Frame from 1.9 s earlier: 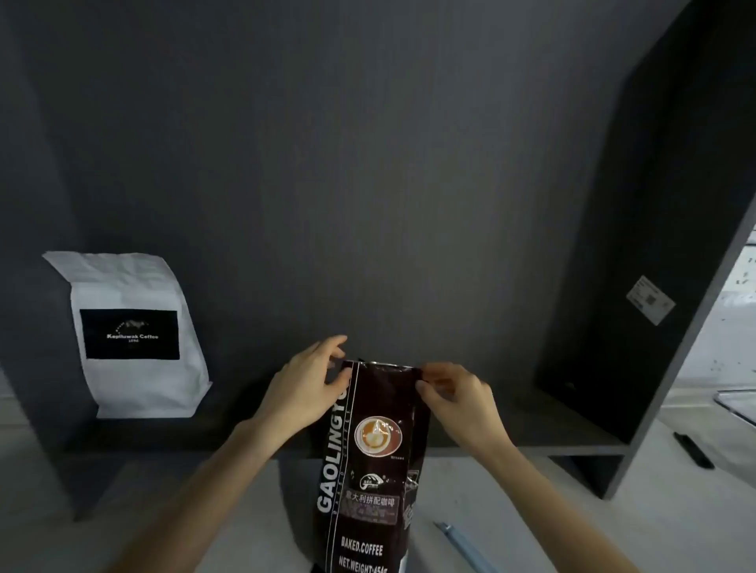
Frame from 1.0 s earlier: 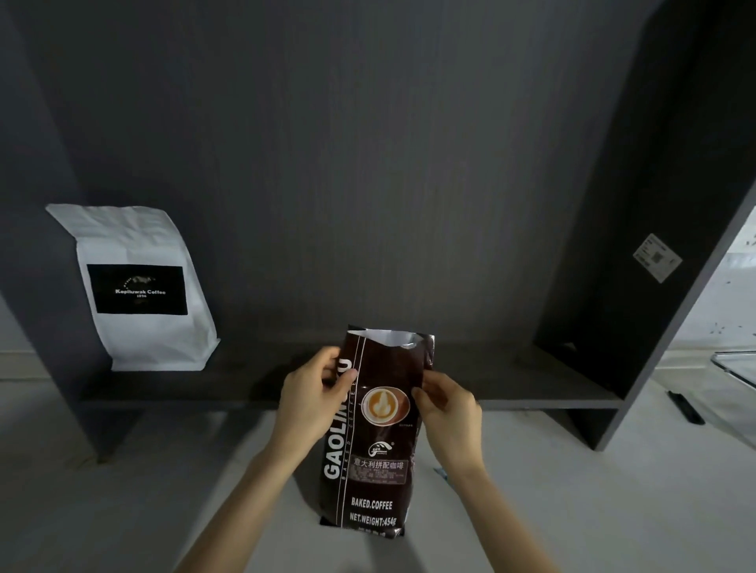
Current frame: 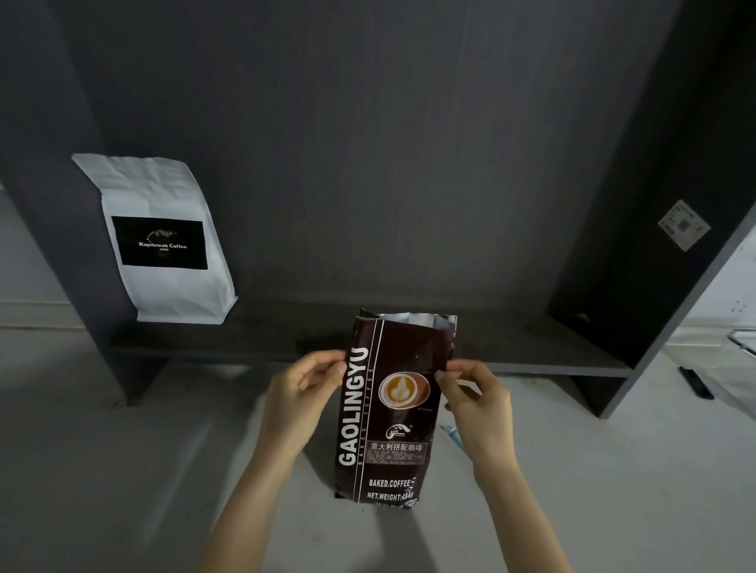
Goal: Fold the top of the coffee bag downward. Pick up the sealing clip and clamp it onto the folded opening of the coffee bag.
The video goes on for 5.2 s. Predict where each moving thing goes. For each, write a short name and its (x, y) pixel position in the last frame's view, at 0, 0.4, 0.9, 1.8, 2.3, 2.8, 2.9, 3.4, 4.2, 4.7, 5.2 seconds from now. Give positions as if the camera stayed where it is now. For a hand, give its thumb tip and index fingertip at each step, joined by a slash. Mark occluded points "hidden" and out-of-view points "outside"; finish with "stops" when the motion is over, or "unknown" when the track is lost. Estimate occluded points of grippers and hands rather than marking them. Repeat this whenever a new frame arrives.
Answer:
dark brown coffee bag: (391, 410) (391, 411) (394, 425) (390, 441) (390, 442) (391, 445) (387, 445) (387, 446) (387, 436) (388, 438) (394, 441)
light blue sealing clip: (456, 438) (456, 438) (456, 438) (456, 438) (456, 438) (456, 438) (456, 438) (456, 438) (483, 451) (477, 457) (466, 413)
left hand: (345, 365)/(352, 356) (348, 369)/(350, 367) (353, 379)/(354, 373) (344, 378)/(360, 383) (357, 399)/(364, 364) (361, 409)/(368, 392) (359, 409)/(366, 394) (353, 410)/(358, 386) (351, 400)/(355, 376) (351, 401)/(357, 380) (365, 398)/(367, 384)
right hand: (436, 370)/(439, 369) (437, 375)/(440, 373) (442, 382)/(447, 383) (465, 376)/(438, 386) (433, 410)/(429, 395) (435, 405)/(433, 402) (430, 413)/(429, 398) (431, 419)/(431, 410) (484, 460)/(483, 438) (491, 477)/(483, 458) (468, 427)/(464, 402)

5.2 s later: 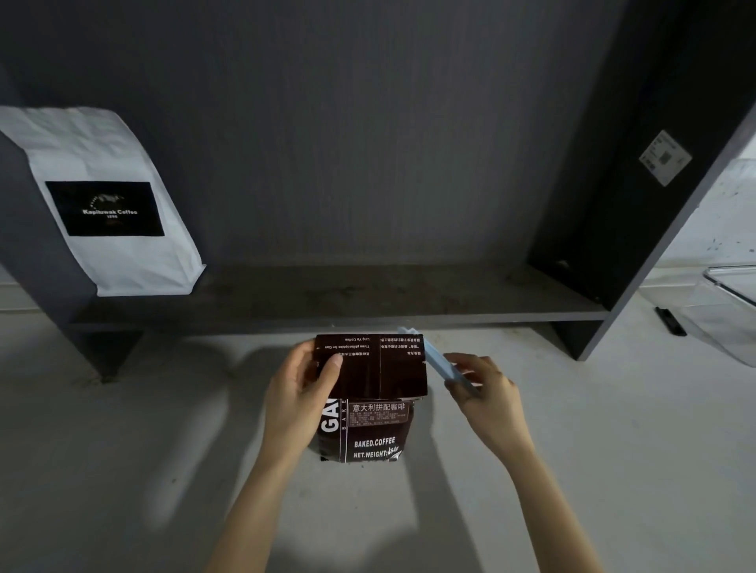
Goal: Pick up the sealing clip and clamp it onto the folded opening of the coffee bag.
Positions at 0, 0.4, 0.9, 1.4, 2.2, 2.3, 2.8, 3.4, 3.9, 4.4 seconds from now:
light blue sealing clip: (442, 364) (412, 314) (394, 365) (385, 375) (383, 376) (384, 379) (383, 376) (421, 325) (372, 350) (358, 355)
left hand: (340, 357)/(340, 342) (344, 351)/(354, 338) (340, 331)/(355, 331) (332, 330)/(361, 337) (327, 323)/(360, 332) (324, 324)/(358, 331) (333, 329)/(354, 326) (348, 374)/(319, 310) (345, 386)/(331, 341) (344, 389)/(339, 369)
right hand: (447, 378)/(442, 354) (431, 344)/(421, 319) (401, 380)/(394, 353) (397, 390)/(385, 359) (392, 398)/(385, 376) (395, 407)/(399, 397) (442, 395)/(431, 397) (477, 350)/(469, 347) (423, 353)/(422, 337) (409, 353)/(407, 339)

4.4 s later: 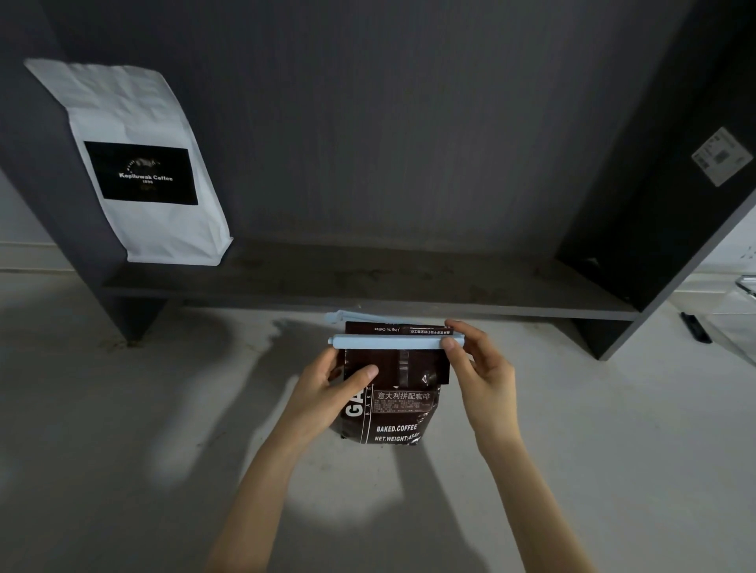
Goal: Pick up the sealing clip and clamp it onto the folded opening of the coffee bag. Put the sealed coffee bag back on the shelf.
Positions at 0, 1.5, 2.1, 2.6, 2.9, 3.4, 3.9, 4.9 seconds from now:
dark brown coffee bag: (391, 385) (394, 386) (395, 387) (396, 388) (395, 388) (395, 389) (392, 379) (369, 337)
light blue sealing clip: (396, 337) (395, 337) (393, 340) (396, 341) (395, 341) (395, 342) (392, 328) (366, 266)
left hand: (374, 370)/(371, 350) (349, 336)/(356, 321) (350, 341)/(354, 324) (350, 337)/(347, 317) (348, 335)/(344, 315) (347, 335)/(342, 314) (358, 366)/(350, 324) (340, 367)/(343, 340)
right hand: (443, 338)/(443, 325) (444, 341)/(445, 334) (447, 342)/(446, 336) (448, 344)/(447, 337) (447, 344)/(447, 336) (446, 345)/(448, 334) (435, 369)/(439, 342) (401, 363)/(407, 332)

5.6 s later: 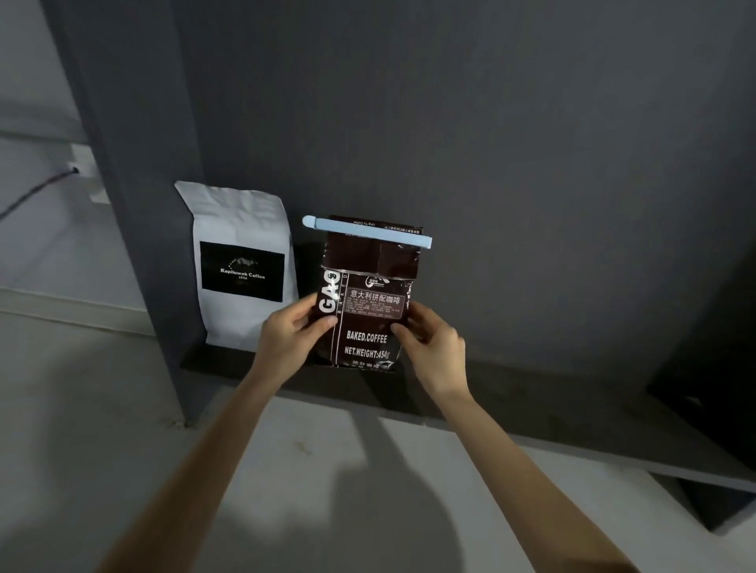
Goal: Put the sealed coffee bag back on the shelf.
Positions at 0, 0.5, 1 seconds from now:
dark brown coffee bag: (367, 295) (352, 305) (352, 307)
light blue sealing clip: (367, 232) (352, 247) (352, 248)
left hand: (333, 315)/(329, 287) (324, 325)/(323, 310) (329, 329)/(313, 299)
right hand: (392, 324)/(399, 300) (388, 337)/(392, 321) (390, 340)/(401, 312)

